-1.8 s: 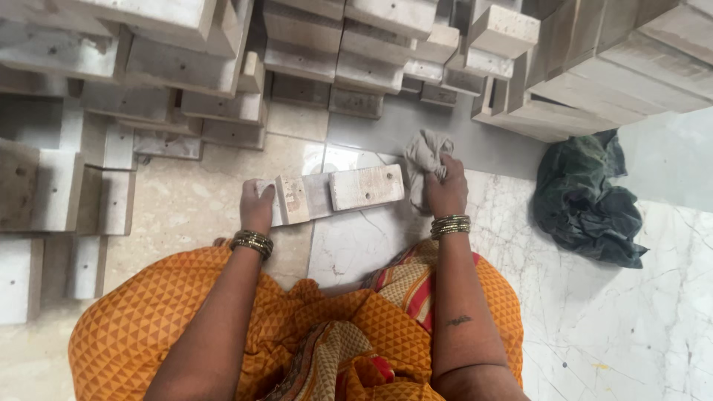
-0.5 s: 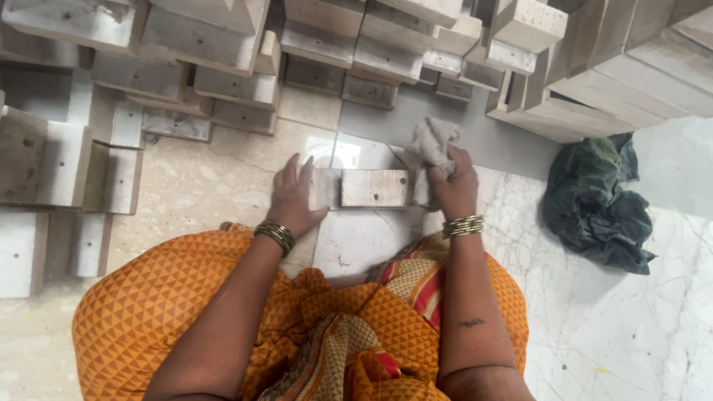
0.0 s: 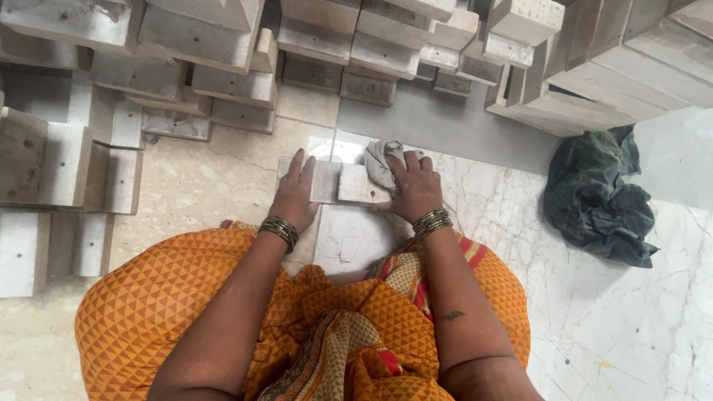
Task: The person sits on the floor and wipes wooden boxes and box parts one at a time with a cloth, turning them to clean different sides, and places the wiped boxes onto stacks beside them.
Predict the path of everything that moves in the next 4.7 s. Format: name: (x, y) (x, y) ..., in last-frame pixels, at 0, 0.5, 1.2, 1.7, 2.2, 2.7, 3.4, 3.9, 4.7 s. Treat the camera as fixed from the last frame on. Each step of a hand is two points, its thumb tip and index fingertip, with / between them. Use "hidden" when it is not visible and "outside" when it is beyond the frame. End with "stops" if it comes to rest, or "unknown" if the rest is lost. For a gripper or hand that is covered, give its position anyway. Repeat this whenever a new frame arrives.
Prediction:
wooden board with two blocks: (345, 184) (341, 170) (339, 172) (340, 173) (346, 191) (349, 203) stops
light grey cloth: (383, 162) (379, 208) (363, 191) (388, 188) (411, 150) (377, 174) (367, 176) (371, 179) (380, 204)
left hand: (313, 206)/(310, 159) (312, 183)/(294, 158) (338, 218)/(313, 165) (344, 208)/(304, 162) (318, 221)/(327, 168) (338, 229)/(329, 172) (339, 227)/(321, 174) (337, 228)/(321, 179) (337, 230)/(320, 186)
right hand: (375, 213)/(390, 156) (360, 199)/(377, 186) (352, 194)/(364, 187) (396, 198)/(401, 178) (413, 161)/(433, 138) (382, 193)/(387, 170) (377, 208)/(376, 170) (368, 200)/(368, 193) (370, 233)/(373, 227)

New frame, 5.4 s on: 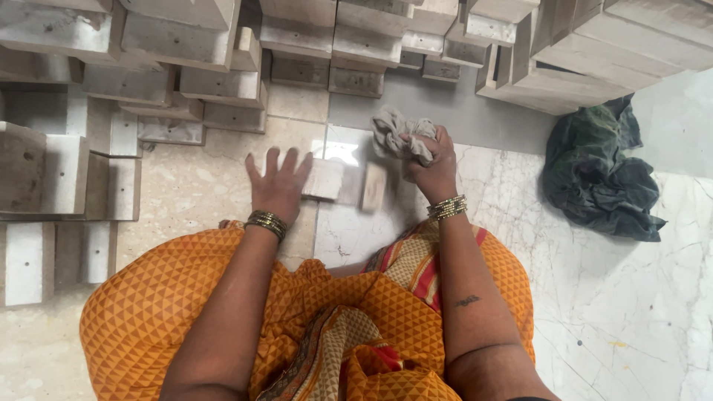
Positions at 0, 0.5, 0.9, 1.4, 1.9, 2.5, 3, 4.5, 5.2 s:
wooden board with two blocks: (334, 182) (327, 193) (328, 189) (327, 189) (328, 190) (340, 175) (326, 163) (339, 174) (337, 174)
light grey cloth: (402, 137) (357, 173) (359, 147) (354, 184) (371, 196) (361, 155) (352, 143) (387, 152) (390, 150)
left hand: (280, 184)/(310, 148) (337, 192)/(307, 149) (340, 200)/(314, 147) (341, 200)/(314, 147) (339, 201)/(314, 150) (329, 202)/(332, 162) (312, 180)/(310, 157) (320, 204)/(316, 156) (326, 204)/(312, 155)
right hand: (410, 161)/(404, 137) (356, 186)/(354, 164) (363, 164)/(363, 133) (357, 195)/(352, 177) (376, 199)/(370, 189) (356, 182)/(358, 148) (350, 195)/(337, 152) (385, 166)/(396, 143) (395, 181)/(388, 147)

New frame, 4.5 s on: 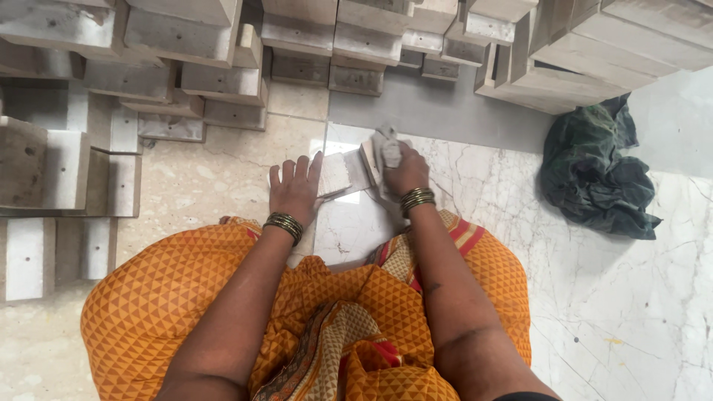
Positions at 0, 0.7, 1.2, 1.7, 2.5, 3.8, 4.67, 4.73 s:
wooden board with two blocks: (340, 172) (337, 171) (335, 174) (330, 181) stops
light grey cloth: (387, 150) (390, 148) (407, 170) (345, 152) (344, 160) stops
right hand: (384, 164)/(396, 141) (394, 179)/(388, 145) (415, 181)/(412, 166) (353, 174)/(361, 139) (363, 181)/(358, 172) (351, 173)/(355, 166) (351, 175)/(355, 176) (351, 175)/(355, 179)

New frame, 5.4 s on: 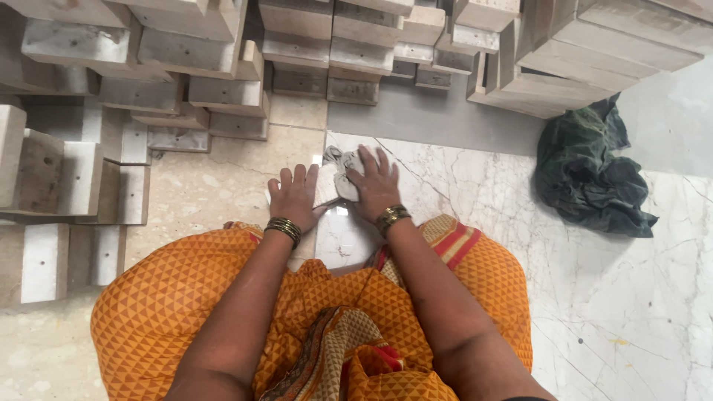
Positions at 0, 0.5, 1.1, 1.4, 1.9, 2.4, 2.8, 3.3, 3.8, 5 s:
wooden board with two blocks: (326, 186) (327, 185) (326, 185) (321, 179) (328, 178) (351, 191) (354, 188) (323, 171) (338, 173) (332, 182)
light grey cloth: (346, 172) (343, 166) (350, 189) (380, 214) (413, 159) (438, 139) (470, 136) (367, 163) (289, 169) (289, 187)
left hand: (327, 210)/(312, 164) (326, 209)/(313, 165) (326, 210)/(310, 167) (321, 206)/(304, 162) (329, 197)/(301, 173) (331, 187)/(333, 197) (347, 212)/(329, 173) (351, 191)/(324, 142) (284, 165)/(266, 133) (282, 174)/(267, 140)
right hand: (348, 200)/(347, 174) (353, 185)/(347, 168) (353, 195)/(346, 170) (390, 230)/(386, 197) (419, 179)/(422, 151) (450, 161)/(448, 146) (473, 153)/(476, 143) (380, 180)/(382, 170) (418, 168)/(411, 158) (389, 188)/(383, 185)

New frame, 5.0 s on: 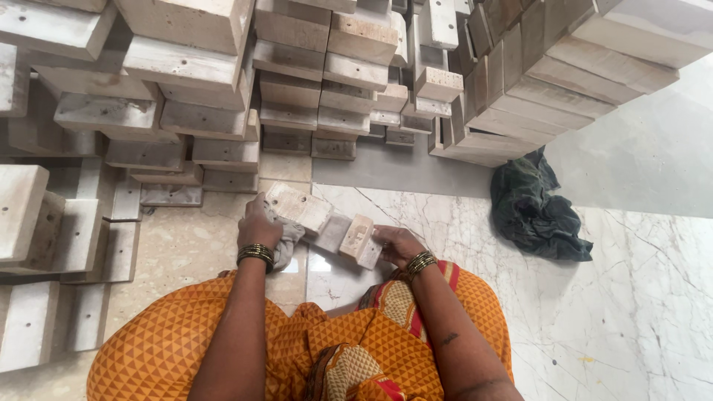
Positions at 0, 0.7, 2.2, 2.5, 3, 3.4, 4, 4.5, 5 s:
wooden board with two blocks: (325, 226) (371, 222) (410, 57) (404, 65) (403, 63) (409, 40) stops
light grey cloth: (283, 234) (295, 229) (316, 231) (317, 231) (320, 232) (319, 231) (340, 278) (421, 243) (405, 224)
left hand: (277, 222)/(262, 192) (293, 213)/(291, 190) (315, 220)/(313, 197) (316, 220)/(313, 197) (320, 222)/(319, 198) (317, 221)/(314, 197) (348, 270)/(332, 230) (324, 274)/(326, 260) (474, 167)/(473, 151)
right hand: (375, 229)/(368, 227) (428, 261)/(417, 252) (417, 79)/(415, 79) (410, 100)/(408, 100) (404, 93)/(402, 97) (377, 158)/(369, 158) (333, 268)/(335, 244) (422, 228)/(424, 206) (399, 219)/(407, 188)

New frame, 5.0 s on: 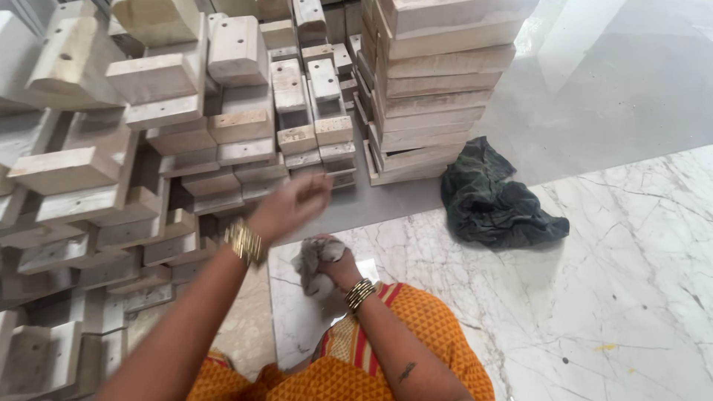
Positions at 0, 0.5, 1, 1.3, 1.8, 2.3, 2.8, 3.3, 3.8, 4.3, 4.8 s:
light grey cloth: (317, 265) (311, 260) (308, 262) (313, 266) (359, 234) (356, 235) (327, 227) (312, 229) (308, 258) (306, 265) (274, 292)
shallow open wooden box: (457, 13) (459, 29) (447, 32) (361, 153) (269, 279) (286, 284) (286, 284) (292, 276) (282, 273) (290, 275) (294, 277)
left hand: (324, 201)/(328, 186) (434, 42)/(407, 35) (408, 38)/(392, 49) (335, 199)/(333, 198) (254, 325)/(255, 321) (270, 321)/(270, 315) (286, 323)/(278, 290) (292, 313)/(281, 287) (254, 278)/(259, 275) (257, 290)/(245, 275) (260, 289)/(249, 275)
right hand: (308, 262)/(310, 232) (308, 259)/(301, 235) (306, 259)/(298, 235) (308, 258)/(304, 235) (352, 233)/(356, 220) (355, 233)/(367, 214) (324, 229)/(332, 206) (307, 233)/(309, 208) (312, 261)/(300, 239) (308, 278)/(304, 254) (277, 313)/(270, 291)

